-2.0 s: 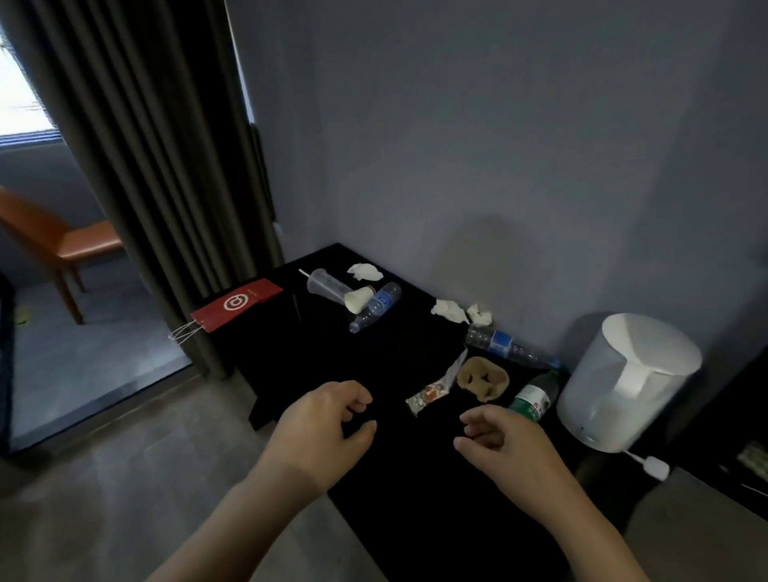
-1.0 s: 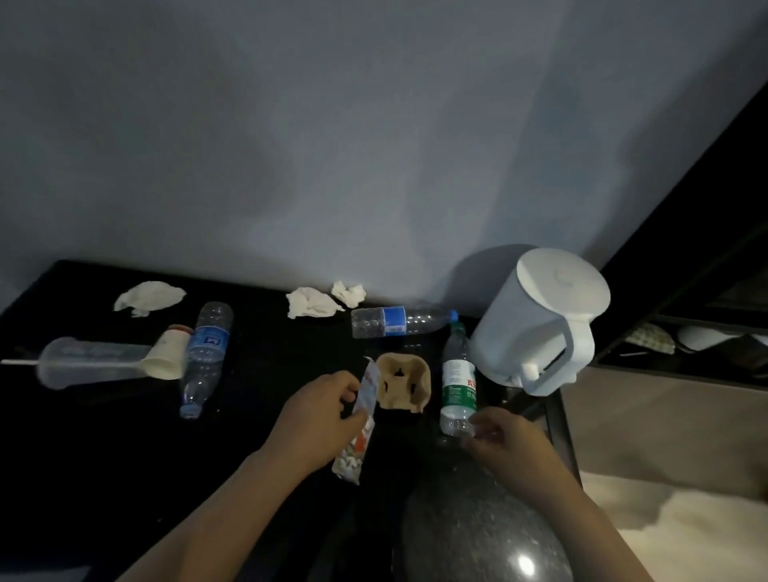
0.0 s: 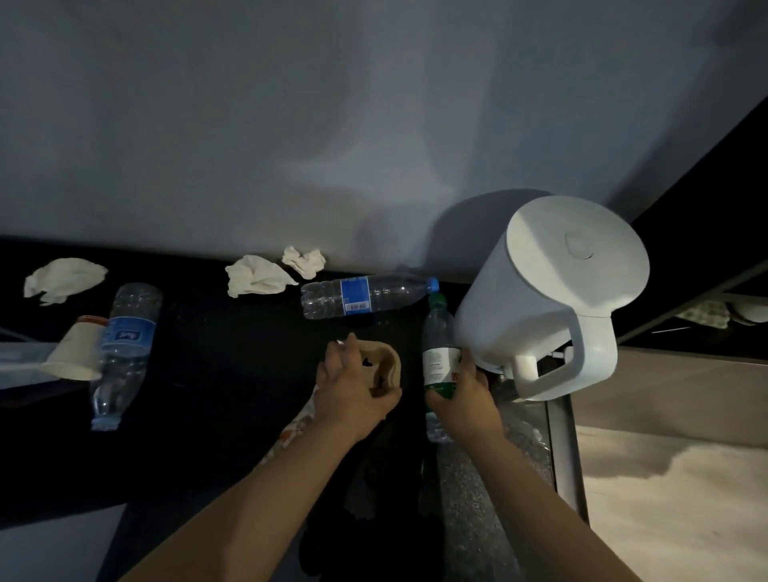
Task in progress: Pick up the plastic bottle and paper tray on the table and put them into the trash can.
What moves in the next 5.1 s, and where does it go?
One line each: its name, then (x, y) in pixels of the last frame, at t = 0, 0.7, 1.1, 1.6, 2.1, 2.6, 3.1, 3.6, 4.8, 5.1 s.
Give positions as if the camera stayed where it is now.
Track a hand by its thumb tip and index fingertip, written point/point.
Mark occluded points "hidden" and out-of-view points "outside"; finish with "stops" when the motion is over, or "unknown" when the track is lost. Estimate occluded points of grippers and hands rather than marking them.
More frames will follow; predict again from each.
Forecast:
green-label plastic bottle: (440, 366) (456, 382) (445, 369) (682, 544) hidden hidden hidden hidden hidden hidden
brown paper cup tray: (373, 368) (365, 362) (336, 344) (342, 363) hidden hidden hidden hidden hidden hidden
long snack wrapper: (296, 426) hidden hidden outside hidden hidden hidden hidden hidden hidden
left hand: (400, 389)/(348, 331) (397, 384)/(346, 328) (364, 384)/(325, 301) (391, 483)/(315, 235) unknown
right hand: (427, 392)/(465, 348) (447, 406)/(471, 370) (427, 402)/(450, 361) outside unknown

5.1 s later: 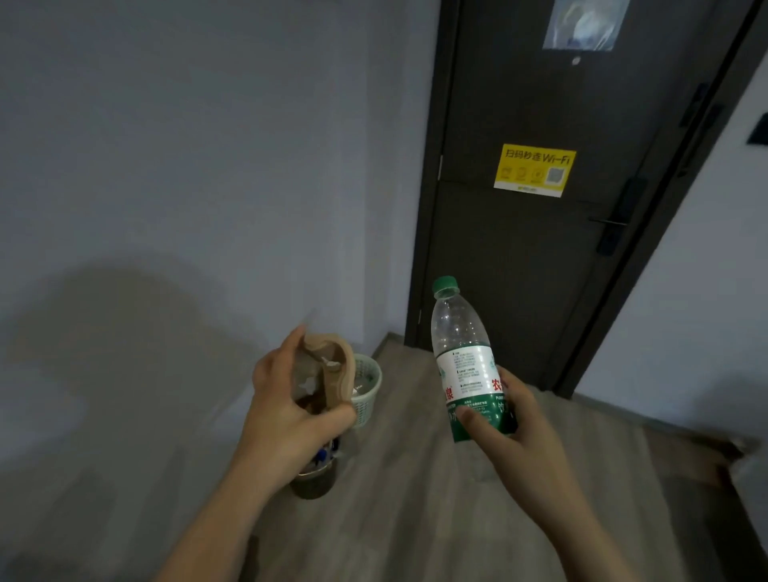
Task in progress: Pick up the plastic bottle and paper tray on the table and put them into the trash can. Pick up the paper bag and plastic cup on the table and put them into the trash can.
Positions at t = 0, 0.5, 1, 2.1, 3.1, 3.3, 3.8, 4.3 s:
green-label plastic bottle: (468, 376) (412, 314) (365, 288) (346, 348) (354, 378) (353, 383) (343, 371) (343, 371)
brown paper cup tray: (322, 374) (321, 300) (291, 281) (292, 372) (302, 438) (296, 434) (301, 412) (299, 350)
long snack wrapper: hidden hidden (293, 324) hidden hidden (290, 453) (290, 412) (290, 357)
left hand: (345, 412)/(303, 321) (335, 329)/(297, 289) (307, 301)/(294, 287) (307, 370)/(277, 375) (314, 438)/(289, 437) (311, 439)/(295, 434) (309, 414)/(302, 417) (294, 326)/(285, 324)
right hand: (464, 413)/(481, 365) (413, 330)/(421, 310) (367, 298)/(373, 285) (351, 354)/(349, 348) (356, 382)/(360, 376) (354, 381)/(360, 374) (350, 375)/(352, 371) (325, 308)/(323, 305)

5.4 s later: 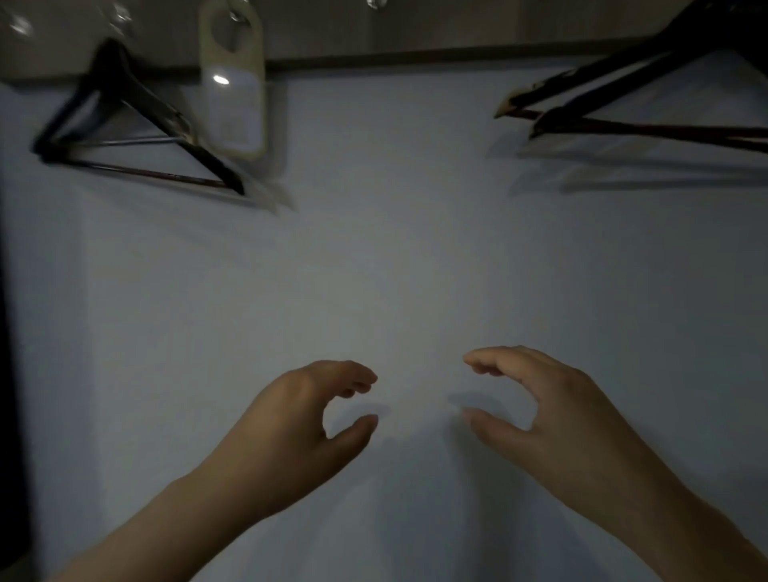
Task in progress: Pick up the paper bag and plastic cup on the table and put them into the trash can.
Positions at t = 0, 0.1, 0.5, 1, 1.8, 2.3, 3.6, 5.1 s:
left hand: (381, 414)/(383, 373) (338, 420)/(340, 377) outside unknown
right hand: (464, 414)/(453, 357) (417, 412)/(406, 353) outside unknown

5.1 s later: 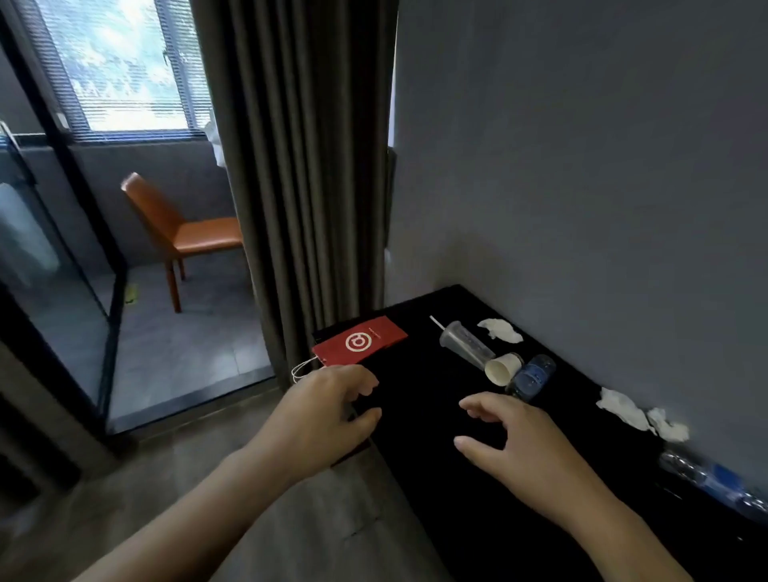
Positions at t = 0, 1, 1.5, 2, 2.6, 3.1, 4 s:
red paper bag: (359, 342) (359, 342) (359, 342) (359, 342) (364, 345) (370, 348) (376, 346)
clear plastic cup with straw: (467, 346) (467, 346) (467, 346) (465, 343) (467, 361) stops
left hand: (380, 409)/(383, 386) (402, 306)/(404, 301) (386, 302)/(389, 300) (388, 320)/(389, 310) (388, 342)/(386, 327) (395, 349)/(397, 331) (400, 352)/(401, 315)
right hand: (454, 438)/(453, 399) (443, 323)/(449, 309) (431, 319)/(444, 312) (454, 327)/(464, 320) (454, 344)/(469, 335) (450, 350)/(469, 341) (452, 352)/(469, 344)

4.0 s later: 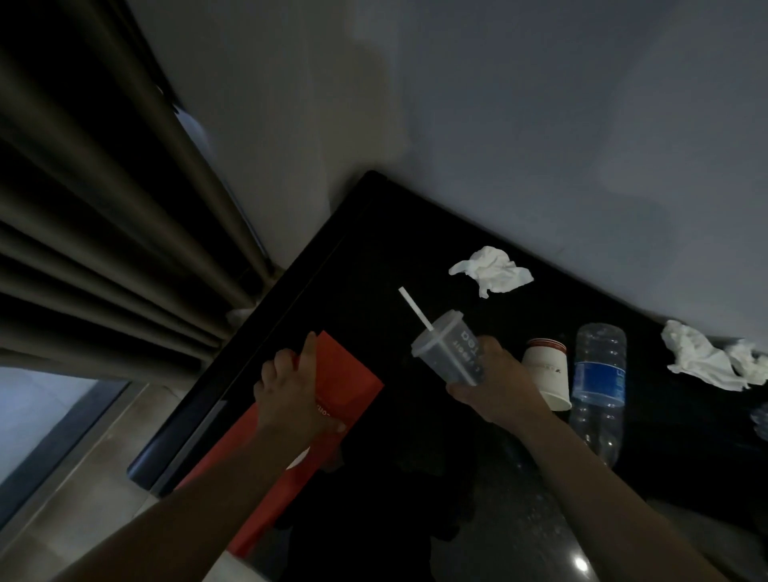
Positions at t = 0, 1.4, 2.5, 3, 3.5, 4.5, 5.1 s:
red paper bag: (294, 442) (312, 413) (359, 500) outside hidden hidden hidden
clear plastic cup with straw: (454, 355) (454, 354) (576, 449) outside hidden hidden hidden
left hand: (348, 428)/(307, 331) (377, 425)/(341, 323) (446, 480)/(401, 293) outside/(642, 479) unknown
right hand: (447, 387)/(466, 348) (438, 373)/(467, 338) (552, 511)/(638, 492) outside unknown

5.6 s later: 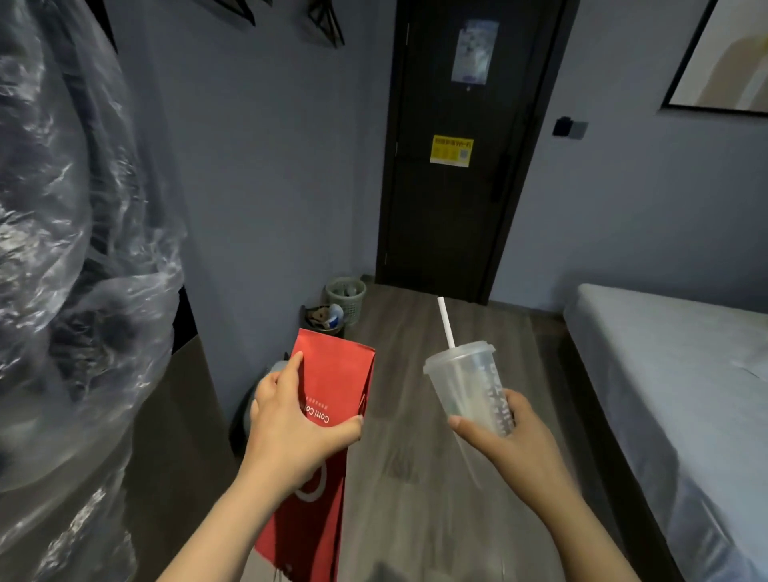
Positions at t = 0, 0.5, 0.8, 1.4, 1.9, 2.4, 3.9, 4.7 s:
red paper bag: (316, 454) (352, 318) (362, 281) (338, 245) (344, 225) (332, 228) (320, 315) (322, 321)
clear plastic cup with straw: (473, 403) (440, 290) (436, 253) (395, 222) (387, 210) (366, 220) (335, 312) (338, 309)
left hand: (359, 421)/(298, 344) (377, 297)/(341, 264) (381, 265)/(352, 241) (351, 233)/(332, 221) (355, 215)/(333, 210) (342, 217)/(323, 221) (320, 309)/(311, 309) (327, 320)/(322, 312)
right hand: (451, 420)/(480, 396) (427, 298)/(443, 289) (427, 258)/(438, 252) (389, 225)/(397, 223) (383, 213)/(389, 211) (362, 219)/(367, 224) (328, 314)/(334, 316) (336, 309)/(343, 307)

